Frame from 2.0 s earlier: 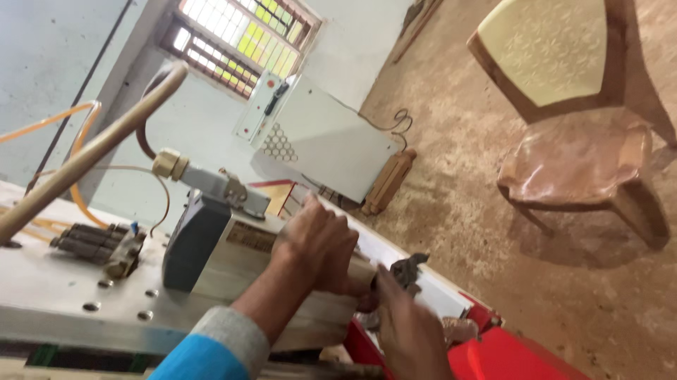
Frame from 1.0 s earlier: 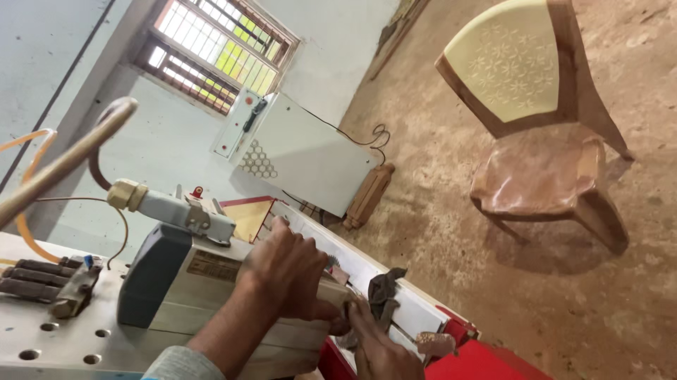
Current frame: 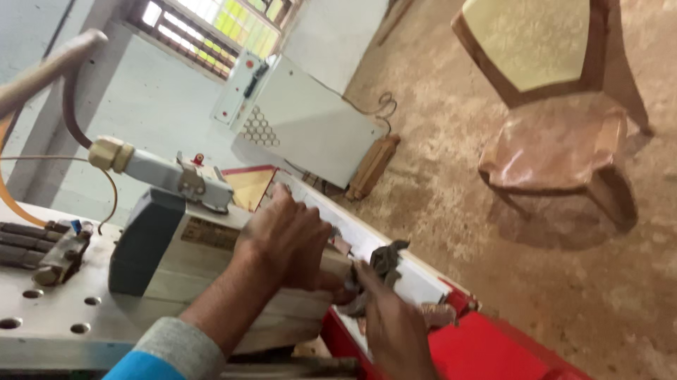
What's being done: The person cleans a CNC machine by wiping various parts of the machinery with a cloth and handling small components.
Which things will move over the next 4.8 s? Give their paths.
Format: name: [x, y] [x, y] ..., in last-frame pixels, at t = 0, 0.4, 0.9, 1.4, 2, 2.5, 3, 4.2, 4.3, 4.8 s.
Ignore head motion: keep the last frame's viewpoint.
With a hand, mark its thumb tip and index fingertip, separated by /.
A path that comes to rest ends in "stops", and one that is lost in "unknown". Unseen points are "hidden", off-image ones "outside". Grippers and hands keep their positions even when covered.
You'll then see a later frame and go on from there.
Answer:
left hand: [343, 293]/[295, 241] [341, 291]/[285, 253] [341, 304]/[285, 256] [338, 292]/[282, 254] [336, 288]/[283, 255] [336, 290]/[295, 248] [338, 294]/[292, 244] [342, 292]/[290, 248] [349, 296]/[315, 228] [339, 290]/[283, 257]
right hand: [374, 291]/[360, 255] [372, 270]/[352, 247] [366, 301]/[353, 264] [365, 264]/[346, 250] [371, 283]/[361, 260] [363, 293]/[353, 259] [366, 289]/[364, 256] [375, 274]/[354, 254] [377, 288]/[357, 264] [379, 271]/[354, 251]

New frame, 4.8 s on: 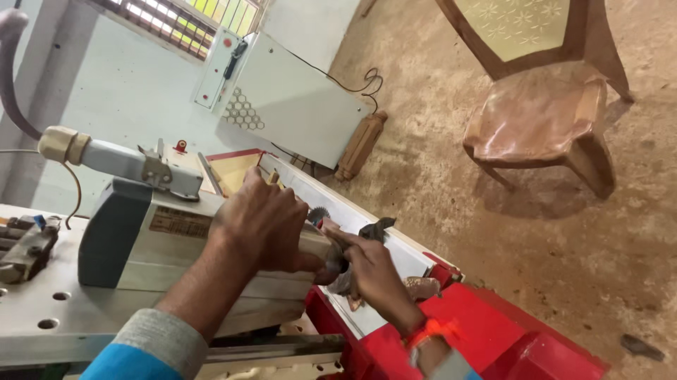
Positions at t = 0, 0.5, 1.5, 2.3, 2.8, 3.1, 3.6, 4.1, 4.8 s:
small folded dark abrasive cloth: [336, 249] [354, 264] [419, 147] [378, 115] [419, 114] [411, 184] [347, 243] [345, 263] [352, 249]
left hand: [314, 274]/[256, 244] [308, 238]/[292, 208] [309, 262]/[267, 235] [365, 167]/[320, 153] [420, 106]/[410, 125] [407, 172]/[403, 187] [351, 195]/[358, 250] [352, 217]/[357, 264] [359, 204]/[363, 252]
right hand: [357, 253]/[332, 234] [370, 263]/[341, 251] [436, 128]/[413, 142] [381, 99]/[375, 115] [399, 102]/[392, 122] [306, 167]/[301, 183] [292, 235]/[285, 236] [272, 252]/[275, 258] [258, 267]/[252, 276]

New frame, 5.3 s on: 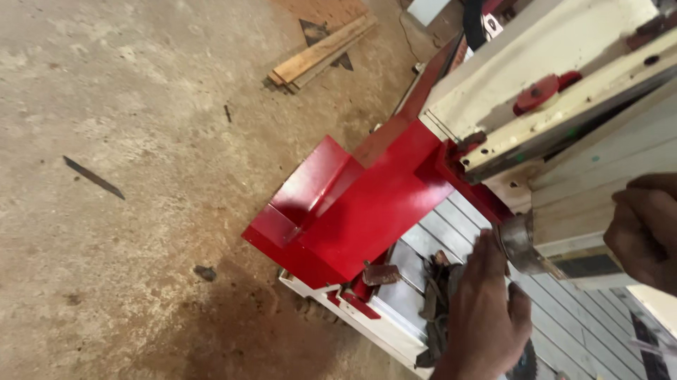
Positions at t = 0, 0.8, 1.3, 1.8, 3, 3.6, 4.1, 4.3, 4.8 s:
small folded dark abrasive cloth: [498, 241] [517, 242] [509, 233] [509, 235] [508, 239] [517, 255] [510, 237] [508, 230] [514, 228]
left hand: [516, 295]/[487, 236] [528, 291]/[502, 242] [514, 282]/[493, 233] [518, 282]/[494, 233] [517, 286]/[495, 237] [519, 286]/[501, 234] [513, 281]/[496, 234] [509, 273]/[494, 230] [512, 260]/[499, 220]
right hand: [618, 217]/[623, 192] [610, 212]/[617, 193] [604, 219]/[611, 200] [607, 221]/[613, 202] [636, 219]/[641, 198] [631, 201]/[632, 186] [623, 202]/[620, 201] [627, 204]/[626, 194] [627, 205]/[633, 197]

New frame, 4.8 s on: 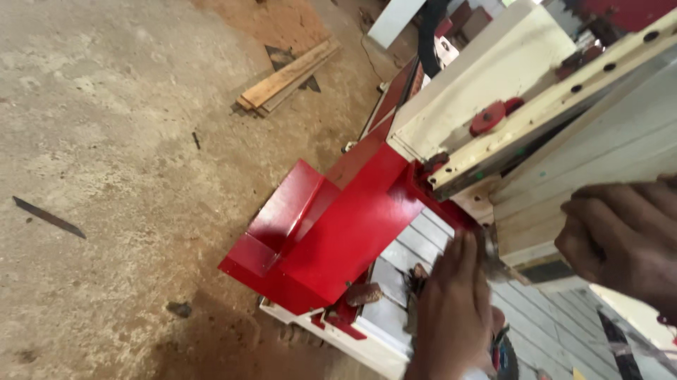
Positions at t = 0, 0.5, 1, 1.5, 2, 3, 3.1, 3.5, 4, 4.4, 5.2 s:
small folded dark abrasive cloth: [479, 245] [448, 236] [459, 241] [475, 237] [478, 227] [482, 226] [479, 229] [485, 239] [483, 230] [481, 206] [488, 227]
left hand: [481, 276]/[465, 238] [442, 243]/[450, 242] [461, 245]/[459, 232] [473, 225]/[467, 213] [471, 260]/[476, 203] [475, 259]/[471, 209] [471, 256]/[468, 213] [479, 277]/[473, 220] [472, 249]/[475, 211] [471, 234]/[476, 227] [480, 248]/[477, 208]
right hand: [570, 218]/[574, 211] [575, 212]/[575, 210] [576, 217]/[567, 208] [581, 229]/[575, 214] [576, 235]/[574, 212] [573, 208]/[564, 202] [575, 218]/[566, 205] [574, 216]/[566, 206] [574, 225]/[565, 218] [575, 214]/[566, 203] [573, 210]/[564, 207]

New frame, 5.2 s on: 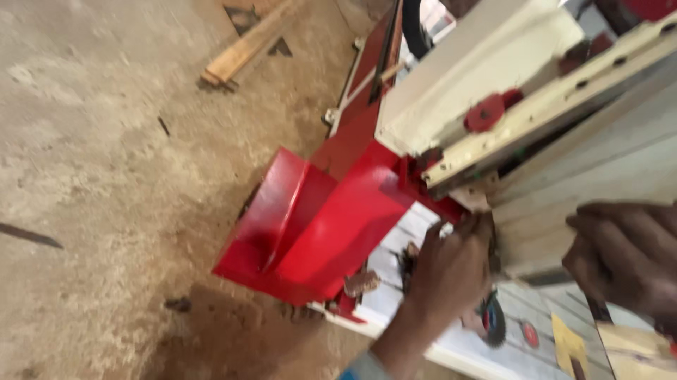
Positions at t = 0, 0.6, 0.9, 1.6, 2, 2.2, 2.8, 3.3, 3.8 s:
small folded dark abrasive cloth: [492, 241] [494, 242] [492, 249] [491, 246] [487, 243] [484, 240] [488, 238] [491, 236] [497, 265]
left hand: [484, 263]/[480, 220] [489, 276]/[480, 229] [486, 282]/[481, 238] [478, 265]/[487, 248] [481, 261]/[484, 248] [476, 258]/[482, 252] [490, 269]/[486, 247] [485, 263]/[485, 224] [489, 290]/[487, 236]
right hand: [581, 229]/[573, 228] [584, 229]/[580, 221] [584, 248]/[582, 236] [586, 239]/[581, 244] [583, 241]/[575, 226] [579, 247]/[573, 249] [585, 237]/[577, 224] [587, 240]/[586, 238] [594, 241]/[587, 233]

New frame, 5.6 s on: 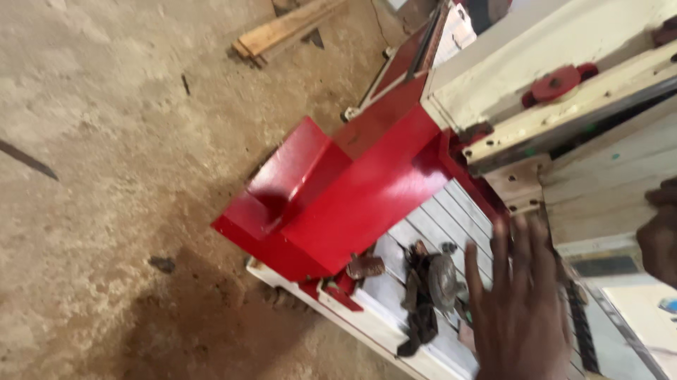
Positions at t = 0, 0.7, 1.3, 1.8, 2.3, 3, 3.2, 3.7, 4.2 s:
small folded dark abrasive cloth: [545, 241] [522, 363] [510, 350] outside [538, 321] [472, 271] [492, 273] [513, 236] [521, 233]
left hand: [563, 288]/[538, 232] [517, 375]/[533, 360] outside/[497, 372] outside [662, 236]/outside [578, 222]/outside [576, 215]/outside [566, 238]/[651, 203] [578, 249]/[640, 228]
right hand: [616, 218]/[624, 200] outside [547, 370]/[509, 326] outside [537, 344]/[531, 336] [481, 287]/[487, 284] [497, 272]/[510, 296] [515, 234]/[514, 263] [521, 236]/[514, 246]

